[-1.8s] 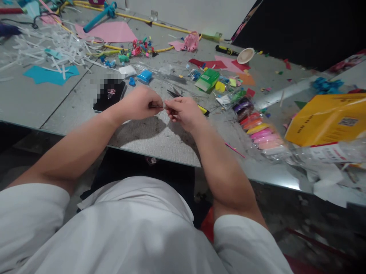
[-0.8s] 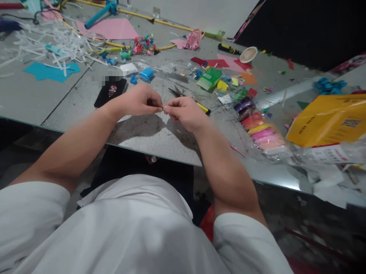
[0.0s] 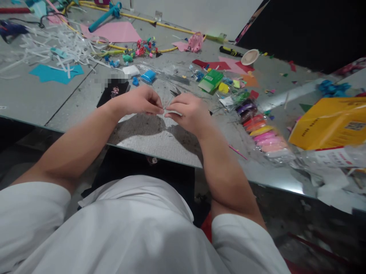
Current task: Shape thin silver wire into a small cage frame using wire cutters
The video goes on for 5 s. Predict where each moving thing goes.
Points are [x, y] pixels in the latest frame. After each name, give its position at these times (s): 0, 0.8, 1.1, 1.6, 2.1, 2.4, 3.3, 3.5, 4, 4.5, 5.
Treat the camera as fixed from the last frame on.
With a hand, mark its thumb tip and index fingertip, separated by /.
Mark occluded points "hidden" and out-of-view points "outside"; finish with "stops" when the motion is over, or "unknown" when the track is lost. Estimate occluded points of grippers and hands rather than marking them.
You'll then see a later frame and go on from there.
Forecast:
thin silver wire frame: [164, 112] [166, 106] [165, 107] [162, 106] [164, 108] [163, 107] [163, 111] [166, 111] [159, 108] [163, 110] [148, 109]
right hand: [161, 114]/[163, 114] [161, 92]/[171, 102] [161, 109]/[163, 105] [164, 105]/[161, 109] [157, 106]/[165, 113] [158, 116]/[162, 103] [157, 104]/[168, 111] [160, 107]/[170, 109] [162, 113]/[166, 103] [158, 112]/[167, 114] [158, 112]/[164, 107]

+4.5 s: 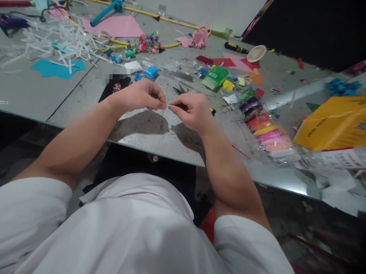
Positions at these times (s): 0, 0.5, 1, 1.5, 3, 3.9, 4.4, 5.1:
thin silver wire frame: [165, 107] [149, 106] [156, 109] [164, 109] [152, 106] [152, 98] [152, 87] [156, 92]
black and yellow wire cutter pliers: [190, 100] [190, 100] [190, 100] [190, 100] [190, 100] [187, 100] [192, 86] [171, 92]
left hand: [167, 111]/[160, 107] [169, 107]/[156, 106] [165, 114]/[156, 111] [159, 114]/[157, 112] [171, 100]/[159, 98] [174, 81]/[158, 87] [164, 60]/[149, 72] [169, 63]/[154, 82]
right hand: [159, 109]/[169, 112] [160, 110]/[166, 104] [160, 109]/[166, 113] [157, 103]/[169, 111] [160, 102]/[172, 100] [183, 113]/[192, 104] [181, 99]/[183, 87] [166, 107]/[167, 90]

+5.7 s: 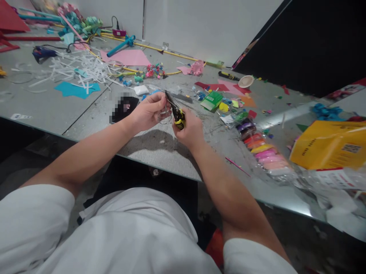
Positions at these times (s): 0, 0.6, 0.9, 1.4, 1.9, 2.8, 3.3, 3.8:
thin silver wire frame: [162, 112] [163, 116] [165, 116] [163, 116] [168, 122] [167, 109] [164, 106] [164, 104]
black and yellow wire cutter pliers: [177, 114] [176, 115] [176, 116] [181, 112] [189, 127] stops
left hand: [173, 92]/[163, 102] [176, 91]/[163, 102] [179, 98]/[163, 102] [179, 100]/[167, 99] [186, 115]/[172, 118] [172, 114]/[168, 111] [170, 112]/[165, 105] [168, 109]/[166, 106]
right hand: [172, 124]/[174, 111] [168, 122]/[172, 120] [169, 121]/[173, 121] [173, 121]/[186, 118] [168, 122]/[176, 110] [180, 114]/[180, 113] [178, 109]/[186, 111] [168, 116]/[182, 116]

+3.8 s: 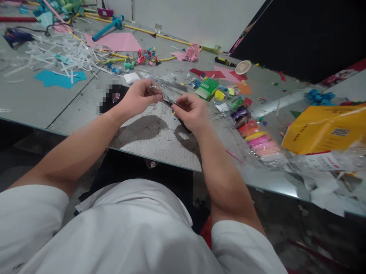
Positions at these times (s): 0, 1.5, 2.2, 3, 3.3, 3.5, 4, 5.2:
thin silver wire frame: [156, 93] [155, 96] [155, 98] [154, 100] [159, 104] [161, 107] [161, 108] [152, 101]
left hand: [161, 98]/[158, 95] [167, 99]/[155, 101] [166, 103]/[154, 102] [163, 109]/[157, 107] [159, 113]/[157, 103] [161, 114]/[161, 109] [168, 110]/[158, 105] [164, 102]/[156, 96]
right hand: [161, 105]/[176, 105] [163, 110]/[174, 109] [161, 105]/[171, 107] [165, 103]/[174, 108] [165, 106]/[173, 112] [159, 109]/[167, 114] [163, 108]/[163, 114] [179, 124]/[186, 115]

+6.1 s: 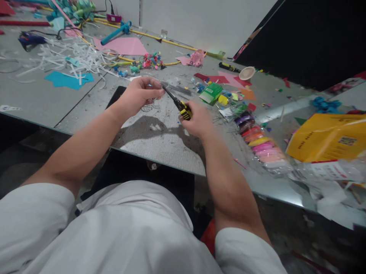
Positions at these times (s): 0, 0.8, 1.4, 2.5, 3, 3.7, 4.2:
thin silver wire frame: [150, 102] [151, 93] [151, 92] [151, 89] [153, 108] [151, 98] [151, 103]
left hand: [166, 91]/[155, 90] [170, 91]/[160, 88] [159, 92]/[159, 93] [162, 93]/[150, 95] [161, 107]/[156, 108] [159, 97]/[148, 99] [161, 95]/[153, 98]
right hand: [181, 119]/[177, 108] [172, 117]/[173, 116] [169, 115]/[171, 117] [171, 119]/[171, 114] [178, 120]/[171, 114] [179, 120]/[176, 114] [179, 119]/[174, 112]

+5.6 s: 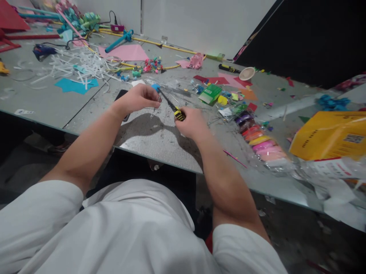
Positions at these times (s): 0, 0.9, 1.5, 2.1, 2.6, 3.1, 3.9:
left hand: [162, 107]/[155, 102] [160, 103]/[154, 104] [156, 102]/[149, 104] [161, 93]/[152, 97] [166, 103]/[159, 103] [164, 107]/[159, 104] [160, 111]/[152, 109]
right hand: [177, 119]/[174, 115] [175, 121]/[177, 119] [176, 117]/[176, 116] [170, 119]/[176, 118] [166, 120]/[174, 120] stops

